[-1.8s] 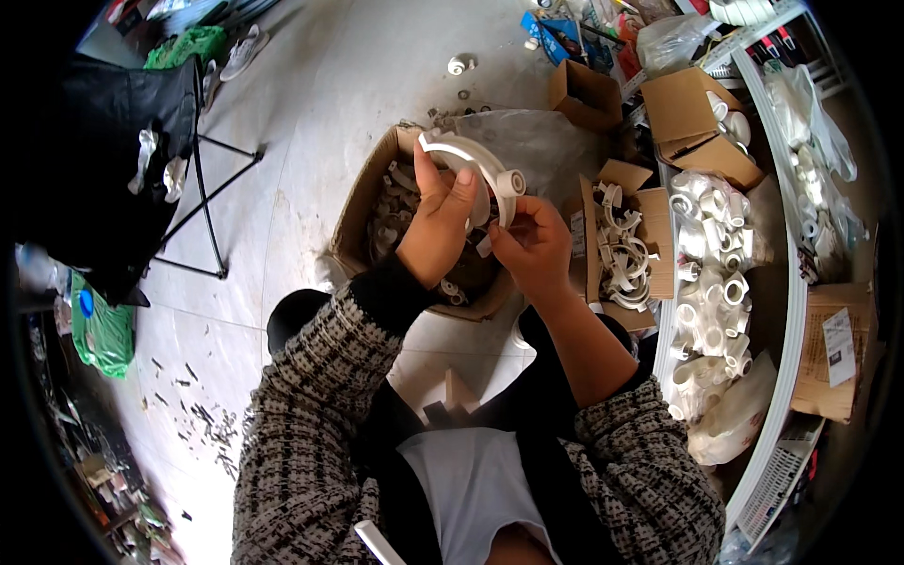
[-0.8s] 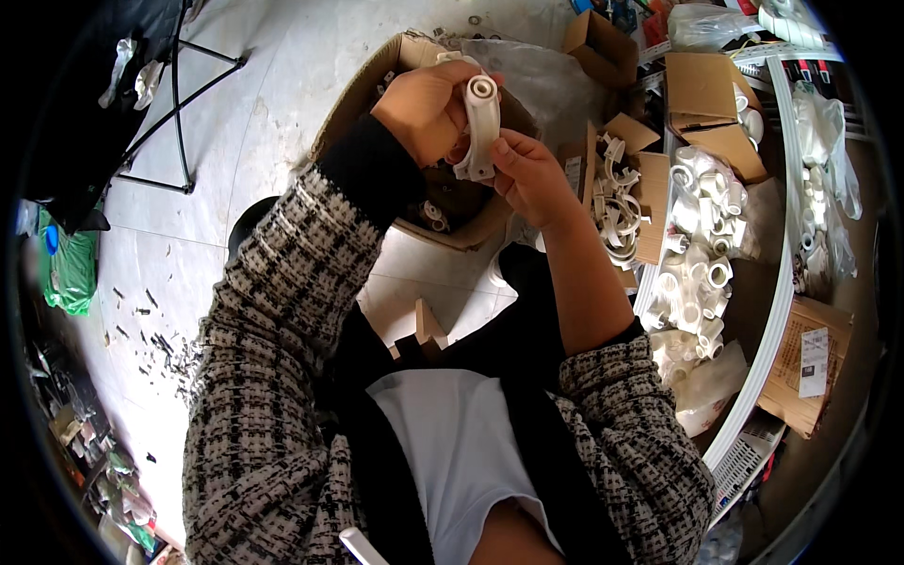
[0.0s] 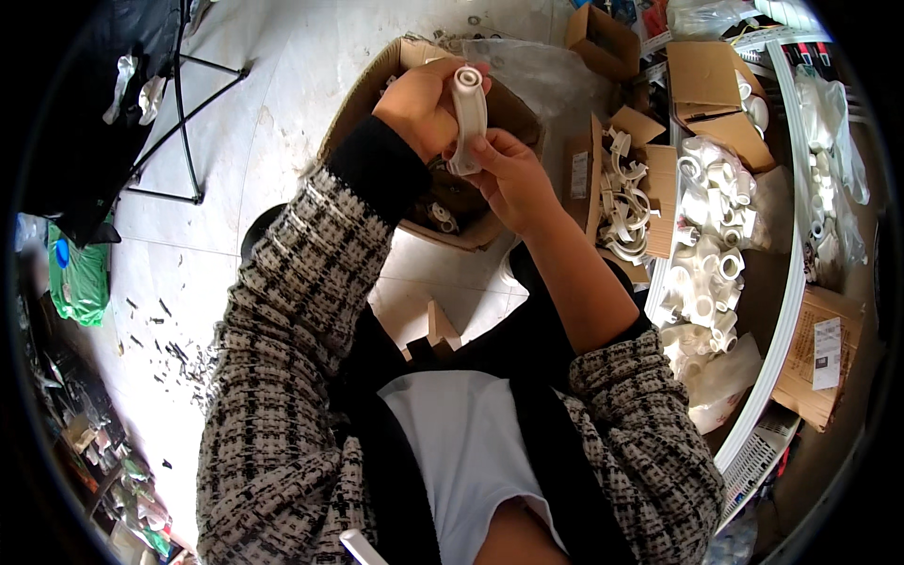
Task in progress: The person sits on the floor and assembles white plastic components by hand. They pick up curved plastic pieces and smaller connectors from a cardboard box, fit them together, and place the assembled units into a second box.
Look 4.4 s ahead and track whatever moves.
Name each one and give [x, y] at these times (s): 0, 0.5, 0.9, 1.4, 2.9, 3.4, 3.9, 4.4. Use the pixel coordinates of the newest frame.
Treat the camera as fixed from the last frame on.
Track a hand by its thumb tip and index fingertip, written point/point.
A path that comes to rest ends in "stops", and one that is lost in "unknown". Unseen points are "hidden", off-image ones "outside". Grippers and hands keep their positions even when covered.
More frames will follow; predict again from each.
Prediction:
white half-ring clamp with socket: [468, 97] [432, 103] [423, 118] [402, 108] [415, 136] [408, 134] [433, 95] [498, 104]
plain white half-ring clamp: hidden hidden hidden [429, 100] [444, 124] [442, 122] [467, 79] [504, 99]
left hand: [465, 66]/[481, 65] [400, 27]/[471, 51] [388, 14]/[442, 56] [409, 24]/[419, 51] [414, 6]/[447, 22] [415, 12]/[444, 23] [401, 21]/[492, 30] [510, 76]/[523, 79]
right hand: [473, 136]/[462, 136] [469, 143]/[471, 127] [473, 149]/[480, 117] [489, 134]/[489, 122] [508, 151]/[520, 115] [511, 151]/[525, 115] [526, 122]/[503, 116] [504, 135]/[530, 94]

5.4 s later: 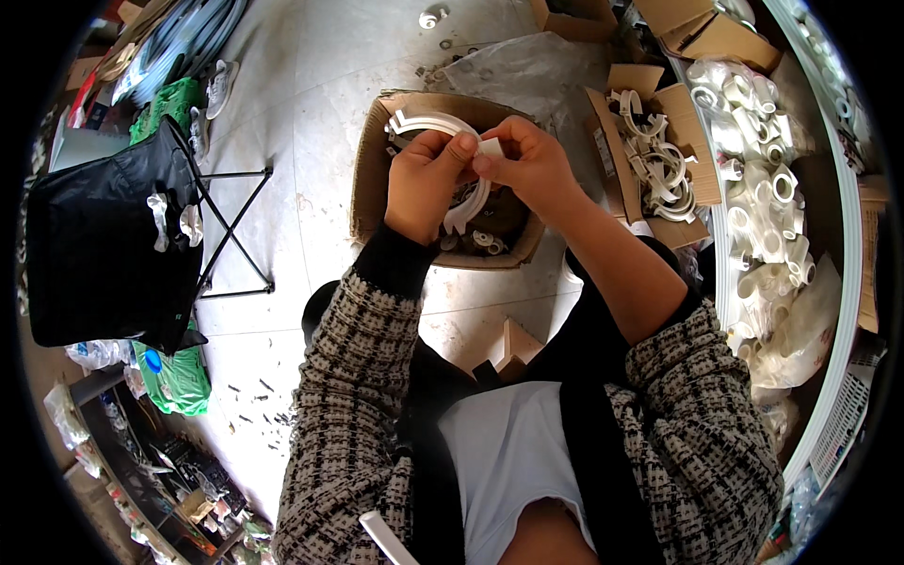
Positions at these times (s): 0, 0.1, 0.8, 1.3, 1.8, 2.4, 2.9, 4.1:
white half-ring clamp with socket: [484, 151] [489, 150] [525, 121] [628, 110] [731, 190] [705, 139] stops
plain white half-ring clamp: [465, 143] [471, 144] [439, 145] [454, 177] [446, 183] [483, 170] [494, 174] [494, 179]
left hand: [466, 133]/[474, 142] [468, 133]/[477, 144] [437, 123]/[451, 129] [419, 124]/[453, 123] [445, 148]/[455, 146] [481, 141]/[492, 143] [492, 145]/[501, 145] [492, 149]/[501, 149]
right hand: [474, 160]/[482, 148] [480, 154]/[484, 148] [512, 122]/[514, 122] [596, 94]/[580, 93] [717, 214]/[714, 217] [696, 148]/[695, 153] [690, 208]/[690, 215] [680, 193]/[682, 192]

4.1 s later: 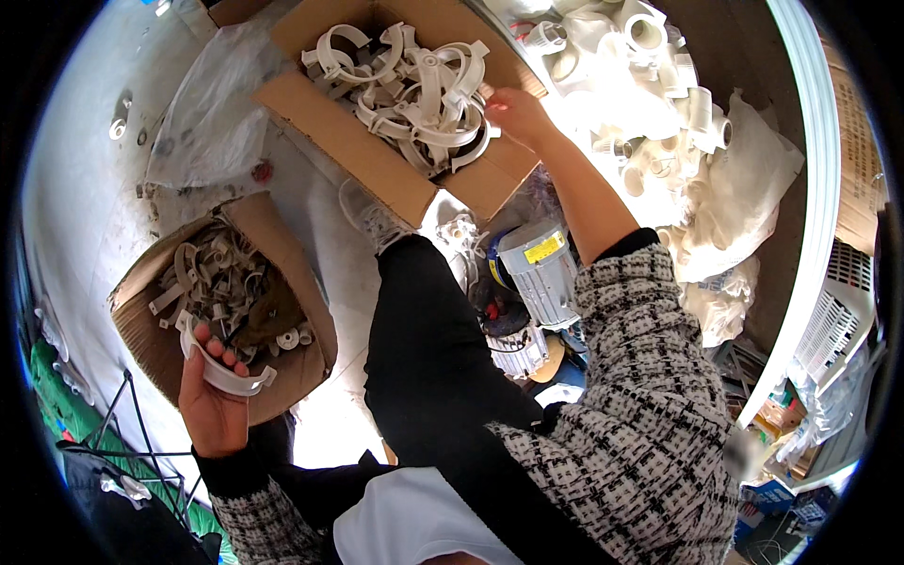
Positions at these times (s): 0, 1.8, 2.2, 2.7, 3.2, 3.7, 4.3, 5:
plain white half-ring clamp: [219, 374] [188, 311] [211, 314] hidden hidden hidden hidden [225, 306]
white half-ring clamp with socket: [472, 96] [198, 308] [221, 313] [202, 294] [210, 280] [192, 291] [176, 296] [236, 298]
left hand: [192, 350]/[202, 325] [174, 328]/[209, 274] [194, 318]/[209, 277] [174, 290]/[188, 263] [185, 270]/[203, 243] [172, 280]/[195, 253] [152, 298]/[175, 271] [208, 315]/[212, 297]
right hand: [482, 116]/[486, 108] [203, 335]/[184, 294] [208, 301]/[191, 267] [227, 308]/[234, 311] [233, 309]/[237, 308] [221, 312]/[221, 320] [228, 331]/[221, 302] [247, 320]/[244, 282]

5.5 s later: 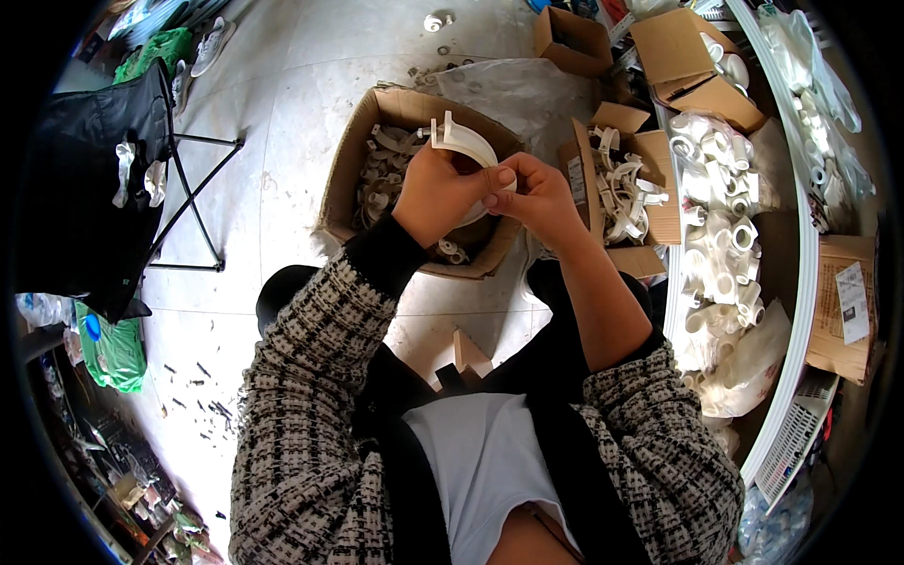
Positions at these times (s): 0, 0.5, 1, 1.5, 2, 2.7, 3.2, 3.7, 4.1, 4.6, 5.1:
plain white half-ring clamp: [482, 171] [495, 185] [460, 190] [461, 187] [480, 217] [471, 207] [476, 209] [468, 211] [470, 212] [472, 209] [474, 195]
white half-ring clamp with socket: [500, 175] [510, 183] [552, 157] [562, 148] [576, 145] [526, 219] [537, 233] [534, 232] [536, 231] [535, 231] [528, 231]
left hand: [504, 176]/[493, 166] [507, 159]/[511, 169] [476, 153]/[476, 143] [468, 154]/[469, 148] [510, 178]/[513, 171] [495, 158]/[498, 163] [509, 158]/[513, 155] [509, 160]/[508, 168] [507, 165]/[509, 167] [499, 163]/[504, 162] [506, 170]/[513, 160]
right hand: [484, 197]/[491, 180] [496, 188]/[496, 185] [544, 154]/[543, 164] [559, 143]/[559, 163] [578, 133]/[574, 153] [516, 181]/[505, 169] [525, 180]/[522, 178] [515, 185]/[514, 179] [517, 183]/[515, 179] [518, 181]/[515, 177] [513, 192]/[513, 182]

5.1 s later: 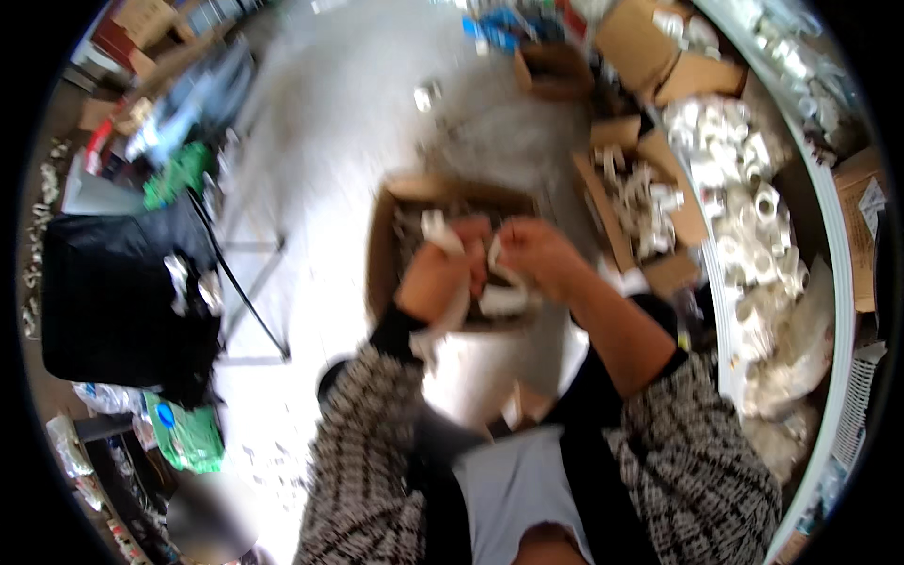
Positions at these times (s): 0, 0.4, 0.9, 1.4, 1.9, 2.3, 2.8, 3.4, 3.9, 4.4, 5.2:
plain white half-ring clamp: [458, 275] [456, 288] [466, 282] [458, 281] [463, 284] [464, 285] [462, 282] [426, 260] [447, 251] [467, 246] [449, 279]
white half-ring clamp with socket: [517, 290] [515, 291] [501, 260] [500, 262] [518, 272] [523, 275] [522, 276] [507, 278] [515, 227] [490, 248] [471, 266]
left hand: [476, 248]/[484, 234] [474, 241]/[478, 254] [481, 234]/[490, 238] [480, 232]/[477, 250] [474, 235]/[490, 228] [479, 242]/[487, 234] [478, 229]/[488, 233] [417, 207]/[431, 223] [442, 225]/[459, 237] [451, 220]/[468, 229] [462, 236]/[479, 239]
right hand: [495, 261]/[494, 251] [487, 259]/[488, 256] [498, 255]/[503, 250] [494, 258]/[496, 252] [498, 249]/[496, 240] [501, 248]/[500, 240] [498, 248]/[497, 243] [490, 270]/[491, 257] [476, 276]/[469, 267] [476, 275]/[478, 262] [460, 323]/[452, 314]

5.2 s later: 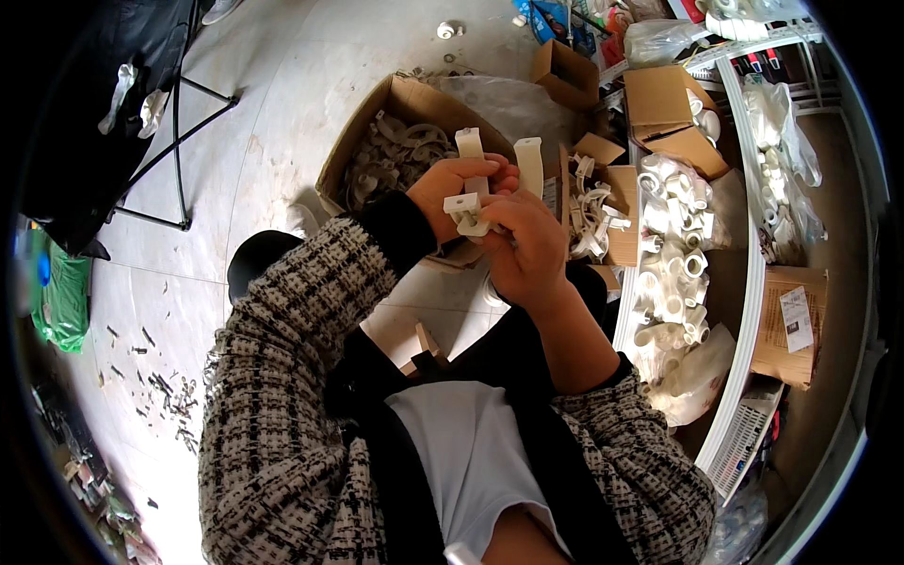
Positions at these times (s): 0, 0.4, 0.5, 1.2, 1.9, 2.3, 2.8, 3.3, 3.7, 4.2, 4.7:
plain white half-ring clamp: [472, 184] [491, 199] [492, 208] [505, 218] [513, 202] [514, 207] [513, 221] [517, 210] [519, 207] [524, 217] [546, 195]
white half-ring clamp with socket: [528, 177] [520, 199] [523, 206] [526, 233] [527, 218] [524, 236] [526, 238] [531, 218] [533, 219] [542, 219] [570, 212]
left hand: [491, 152]/[502, 163] [466, 146]/[470, 163] [475, 150]/[484, 158] [508, 189]/[522, 171] [522, 192]/[525, 157] [520, 190]/[528, 166] [521, 191]/[527, 161] [529, 241]/[540, 160] [538, 246]/[543, 175] [541, 256]/[544, 206] [523, 240]/[540, 216]
right hand: [480, 229]/[486, 214] [525, 200]/[532, 189] [525, 198]/[531, 190] [523, 194]/[522, 177] [527, 206]/[525, 202] [519, 208]/[525, 219] [531, 195]/[532, 190] [536, 211]/[544, 186] [537, 220]/[558, 196] [543, 232]/[570, 213] [548, 244]/[572, 218]

